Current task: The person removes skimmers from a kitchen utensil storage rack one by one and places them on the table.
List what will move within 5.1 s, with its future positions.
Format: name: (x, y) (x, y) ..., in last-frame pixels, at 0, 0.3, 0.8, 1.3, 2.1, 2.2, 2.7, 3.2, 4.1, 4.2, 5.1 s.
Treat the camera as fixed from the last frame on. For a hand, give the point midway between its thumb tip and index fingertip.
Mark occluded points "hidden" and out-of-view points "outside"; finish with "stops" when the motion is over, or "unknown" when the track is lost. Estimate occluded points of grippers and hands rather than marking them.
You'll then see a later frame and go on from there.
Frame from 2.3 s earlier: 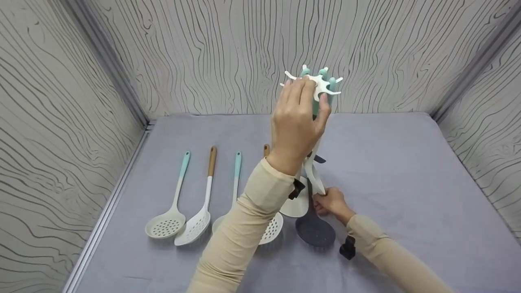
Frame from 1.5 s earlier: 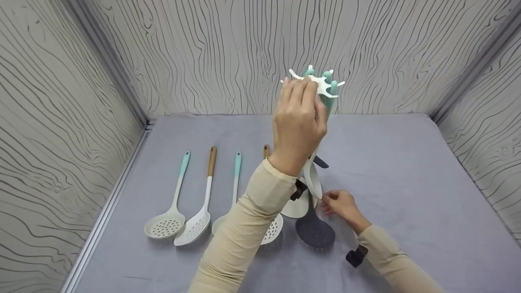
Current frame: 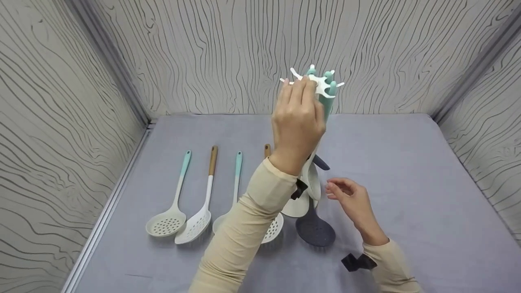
white skimmer with teal handle: (316, 144) (316, 144) (316, 144) (316, 144) (316, 142) (316, 142) (316, 142) (318, 142) (320, 141) (321, 141) (327, 143)
right hand: (333, 189) (332, 183) (329, 174) (327, 165) (320, 158) (319, 158) (317, 159) (318, 161) (319, 162) (319, 162) (324, 164)

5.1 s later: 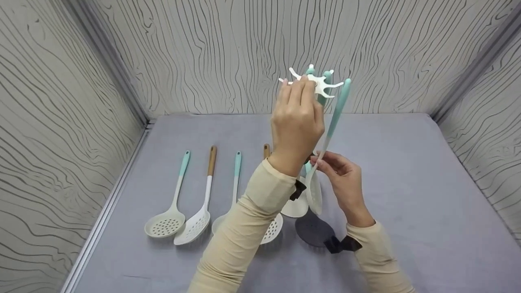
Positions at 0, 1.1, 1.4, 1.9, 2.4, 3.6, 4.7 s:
white skimmer with teal handle: (326, 145) (341, 151) (346, 157) (358, 162) (364, 164) (378, 170) (381, 175)
left hand: (318, 96) (321, 99) (319, 97) (319, 94) (320, 91) (309, 90) (300, 89)
right hand: (323, 165) (336, 174) (342, 180) (352, 185) (358, 186) (371, 190) (376, 196)

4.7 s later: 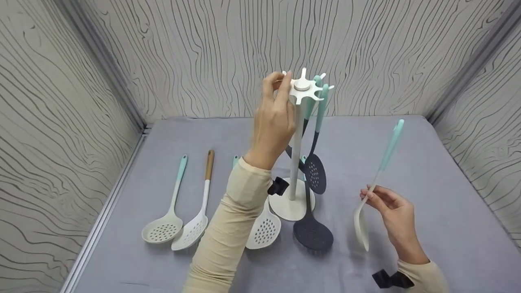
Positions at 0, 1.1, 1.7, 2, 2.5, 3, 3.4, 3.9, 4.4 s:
white skimmer with teal handle: (378, 177) (377, 178) (378, 180) (376, 180) (375, 180) (369, 181) (364, 181) (360, 182) (358, 183)
left hand: (295, 93) (306, 104) (306, 103) (305, 104) (304, 105) (303, 96) stops
right hand: (373, 198) (372, 200) (373, 201) (371, 201) (371, 201) (367, 201) (365, 201) (362, 201) (360, 200)

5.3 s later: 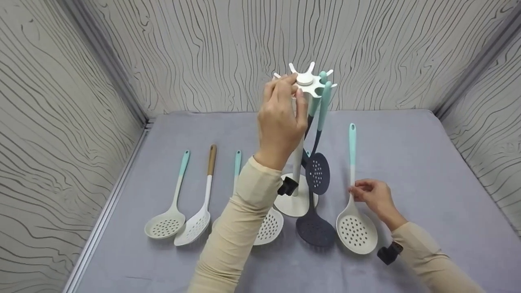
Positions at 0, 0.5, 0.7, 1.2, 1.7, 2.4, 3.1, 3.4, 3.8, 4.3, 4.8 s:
white skimmer with teal handle: (353, 181) (349, 187) (346, 189) (345, 192) (344, 197) (346, 199) (346, 200) (347, 202) (347, 205) stops
left hand: (305, 96) (304, 92) (304, 96) (303, 96) (304, 91) (304, 91) (317, 100) (318, 101) (316, 102) (313, 97) (309, 98)
right hand: (356, 194) (352, 199) (352, 202) (352, 205) (350, 208) (351, 210) (353, 210) (353, 210) (353, 211) (352, 209) (350, 207)

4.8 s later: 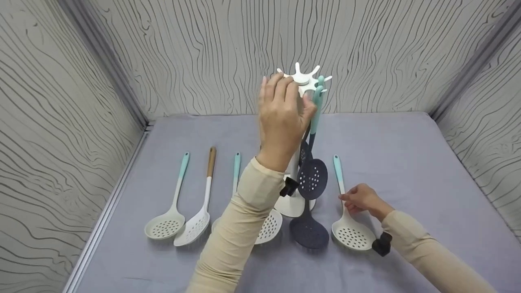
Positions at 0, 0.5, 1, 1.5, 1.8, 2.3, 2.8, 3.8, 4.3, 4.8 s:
right hand: (348, 207) (343, 207) (341, 206) (341, 191) (336, 187) (330, 178) (323, 168) (315, 158) stops

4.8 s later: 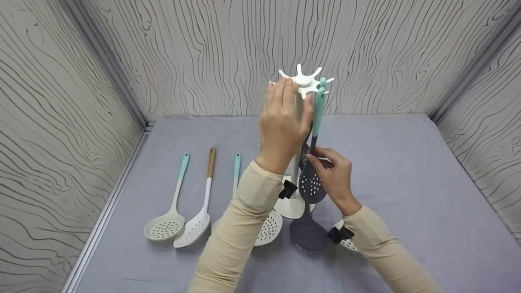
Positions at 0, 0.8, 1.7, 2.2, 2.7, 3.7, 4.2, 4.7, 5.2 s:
dark skimmer with teal handle: (313, 142) (316, 142) (322, 144) (334, 142) (338, 143) (346, 155) (351, 159) (356, 161) (364, 163)
right hand: (314, 159) (316, 159) (323, 159) (332, 158) (336, 160) (346, 172) (350, 175) (356, 176) (366, 178)

